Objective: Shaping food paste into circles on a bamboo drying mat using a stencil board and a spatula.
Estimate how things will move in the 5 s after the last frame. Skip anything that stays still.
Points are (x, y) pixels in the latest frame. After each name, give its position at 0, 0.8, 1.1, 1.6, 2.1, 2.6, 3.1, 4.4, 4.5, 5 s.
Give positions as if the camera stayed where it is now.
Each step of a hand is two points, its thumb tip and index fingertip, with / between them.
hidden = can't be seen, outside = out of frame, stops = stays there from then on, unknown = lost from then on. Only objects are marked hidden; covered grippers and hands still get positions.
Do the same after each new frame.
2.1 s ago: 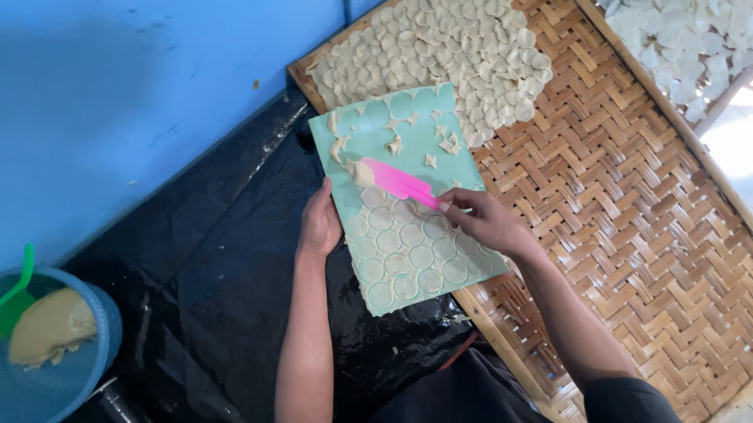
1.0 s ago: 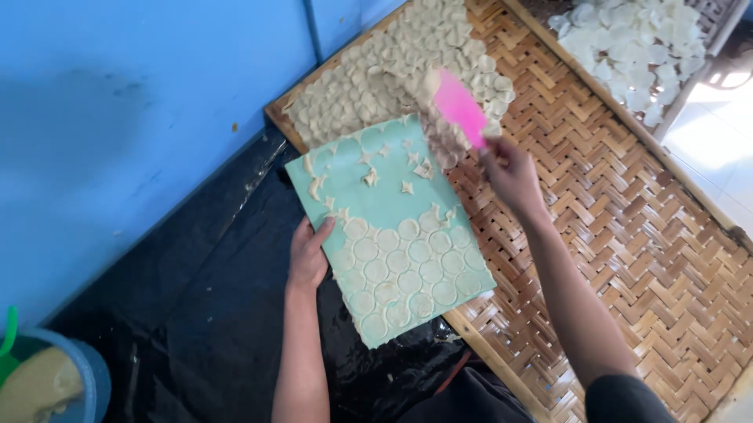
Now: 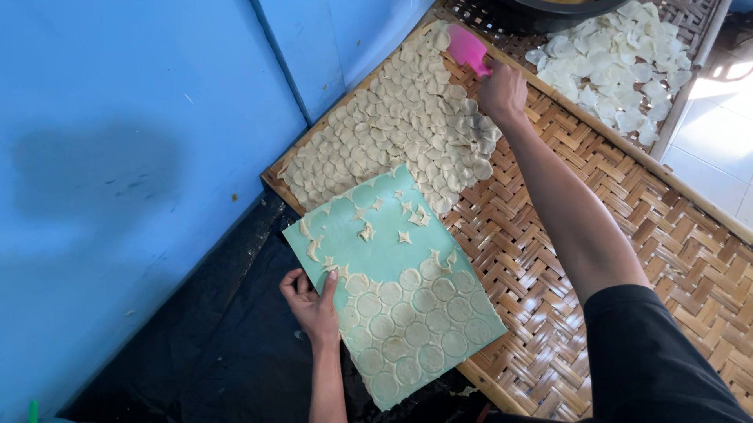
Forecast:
mint green stencil board: (394, 284) (391, 284) (389, 282) (382, 285) (385, 287) (385, 289) (387, 291) (390, 279) (389, 279) (373, 266)
pink plastic spatula: (468, 51) (471, 58) (422, 215) (399, 275) (386, 286) (407, 266) (464, 118) (462, 63) (445, 91) (443, 267)
round paste disc: (356, 284) (355, 285) (356, 284) (354, 289) (352, 291) (374, 267) (432, 99) hidden hidden hidden
round paste disc: (409, 280) (407, 280) (408, 280) (407, 283) (405, 286) (404, 290) (406, 288) (407, 278) (408, 279) (395, 268)
round paste disc: (391, 293) (388, 293) (388, 292) (386, 297) (385, 299) (385, 301) (385, 301) (388, 290) (388, 291) (374, 280)
round paste disc: (368, 304) (367, 305) (366, 304) (365, 309) (364, 311) (364, 313) (365, 314) (367, 301) (366, 302) (352, 291)
round paste disc: (348, 317) (346, 318) (346, 317) (344, 320) (344, 323) (343, 325) (343, 327) (346, 314) (345, 314) (332, 303)
left hand: (332, 274)/(306, 269) (328, 272)/(326, 266) (323, 272)/(322, 267) (308, 280)/(272, 261) (302, 282)/(280, 261) (322, 280)/(300, 257) (311, 286)/(282, 260) (321, 288)/(322, 258) (326, 287)/(325, 256) (309, 277)/(308, 249)
right hand: (486, 77)/(486, 64) (498, 99)/(495, 79) (464, 251)/(456, 233) (437, 302)/(429, 281) (430, 302)/(420, 286) (452, 286)/(444, 273) (488, 154)/(489, 139) (491, 106)/(483, 76) (480, 140)/(471, 111) (485, 300)/(475, 277)

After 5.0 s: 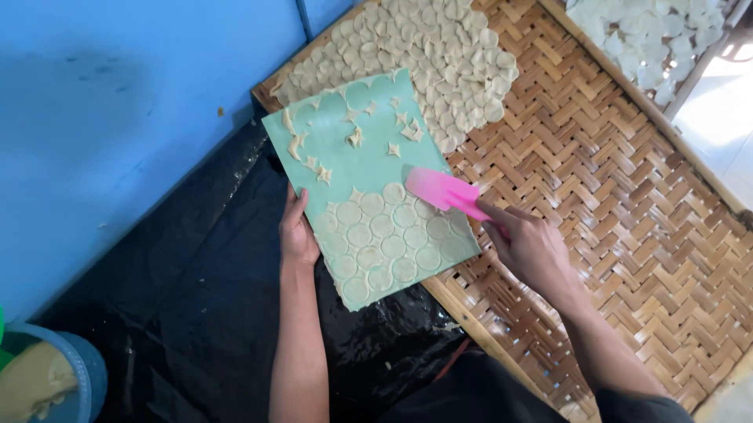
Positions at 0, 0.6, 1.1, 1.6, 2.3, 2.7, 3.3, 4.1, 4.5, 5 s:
pink plastic spatula: (446, 192) (442, 190) (438, 194) (425, 194) (478, 98) outside outside (427, 189) (413, 192) (415, 195)
round paste disc: (394, 193) (392, 192) (393, 192) (388, 188) (447, 78) outside hidden hidden hidden hidden
left hand: (305, 192)/(305, 166) (305, 193)/(305, 165) (307, 193)/(307, 167) (307, 192)/(306, 166) (305, 193)/(304, 165) (303, 193)/(304, 165) (302, 193)/(305, 167) (308, 194)/(318, 174) stops
right hand: (484, 226)/(477, 203) (480, 225)/(475, 203) (477, 224)/(468, 205) (467, 221)/(456, 206) (501, 141)/(499, 127) (524, 36)/(527, 20) (533, 35)/outside (467, 218)/(462, 198) (458, 209)/(449, 192) (464, 212)/(451, 199)

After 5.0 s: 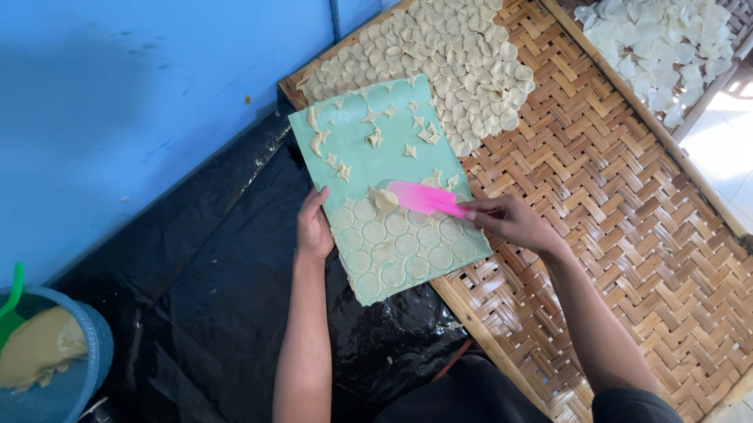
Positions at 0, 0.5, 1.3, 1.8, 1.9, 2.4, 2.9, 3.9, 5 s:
pink plastic spatula: (426, 199) (459, 150) outside outside outside (476, 29) (414, 195) (450, 162) (417, 217)
round paste disc: (385, 200) (423, 136) outside outside outside outside hidden hidden hidden
right hand: (473, 218)/(461, 206) (495, 190)/(488, 177) (538, 20)/(546, 4) (556, 28)/outside (558, 30)/outside (507, 77)/(504, 57) (460, 222)/(448, 201) (480, 201)/(478, 182) (454, 241)/(451, 226)

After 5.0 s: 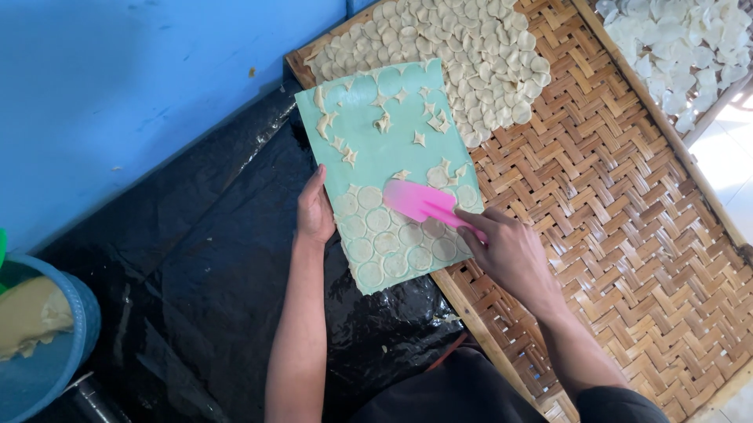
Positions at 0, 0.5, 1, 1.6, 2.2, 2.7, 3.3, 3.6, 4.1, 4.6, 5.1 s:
pink plastic spatula: (424, 203) (419, 196) (408, 202) (503, 99) outside outside outside (445, 112) (390, 187) (388, 180) (388, 206)
round paste disc: (369, 197) (369, 198) (370, 197) (472, 68) outside hidden hidden hidden hidden hidden hidden
right hand: (460, 230)/(457, 214) (454, 224)/(451, 207) (446, 226)/(443, 212) (523, 144)/(522, 131) (554, 26)/(561, 10) (553, 28)/outside (572, 23)/outside (486, 157)/(479, 133) (441, 221)/(425, 195) (440, 221)/(423, 194) (446, 239)/(425, 214)

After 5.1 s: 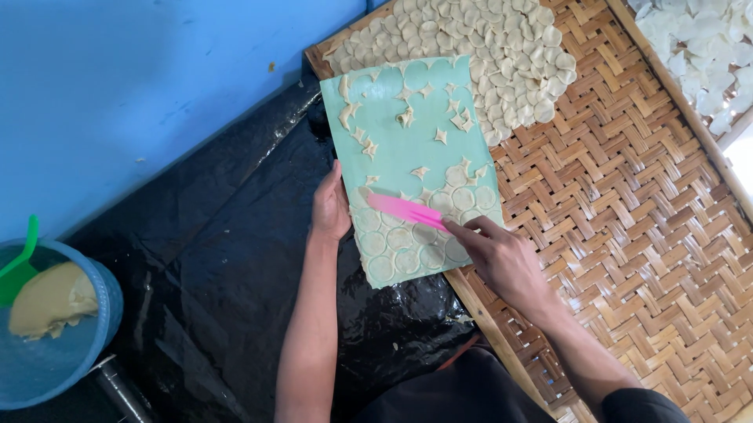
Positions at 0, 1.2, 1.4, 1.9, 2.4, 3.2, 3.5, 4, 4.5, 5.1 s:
pink plastic spatula: (407, 210) (469, 170) (478, 157) (408, 200) (401, 201) (544, 61) outside outside outside (571, 130)
round paste disc: (362, 197) (364, 197) (362, 197) (364, 198) (363, 198) (518, 34) outside hidden hidden hidden
left hand: (334, 162)/(359, 150) (335, 161)/(360, 152) (335, 162)/(360, 151) (336, 162)/(359, 153) (330, 162)/(361, 154) (324, 160)/(360, 154) (326, 161)/(362, 156) (329, 160)/(362, 155) (347, 172)/(363, 160) (364, 216)/(373, 203)
right hand: (466, 245)/(445, 220) (500, 210)/(496, 190) (510, 200)/(508, 182) (451, 231)/(444, 213) (442, 230)/(434, 211) (554, 114)/(559, 94) (586, 42)/(598, 24) (590, 30)/(596, 7) (595, 61)/(600, 36) (578, 200)/(586, 174)

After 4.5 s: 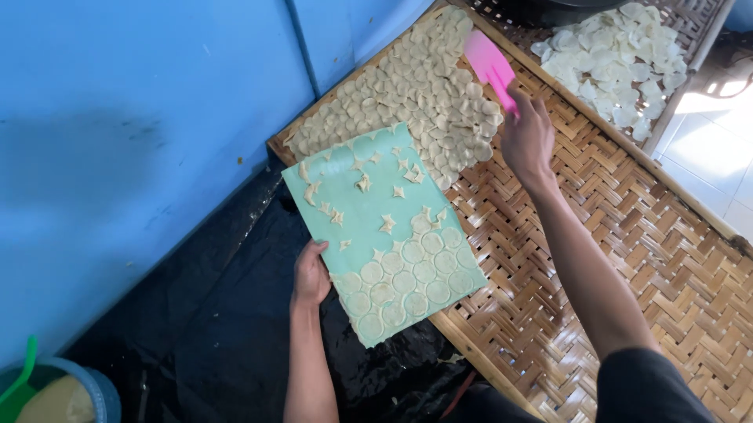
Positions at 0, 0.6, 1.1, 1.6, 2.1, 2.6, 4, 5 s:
mint green stencil board: (384, 233) (367, 224) (365, 223) (359, 221) (362, 220) (358, 222) (364, 228) (359, 229)
pink plastic spatula: (491, 66) (501, 173) (484, 196) (415, 184) (414, 182) (425, 154) (369, 180) (393, 186)
left hand: (320, 242)/(335, 228) (341, 281)/(349, 266) (379, 277)/(378, 258) (372, 272)/(368, 260) (374, 271)/(370, 260) (375, 284)/(382, 282) stops
right hand: (511, 111)/(509, 92) (524, 231)/(526, 207) (514, 247)/(513, 224) (451, 224)/(442, 200) (452, 219)/(444, 198) (463, 205)/(456, 179) (417, 208)/(402, 190) (426, 225)/(418, 202)

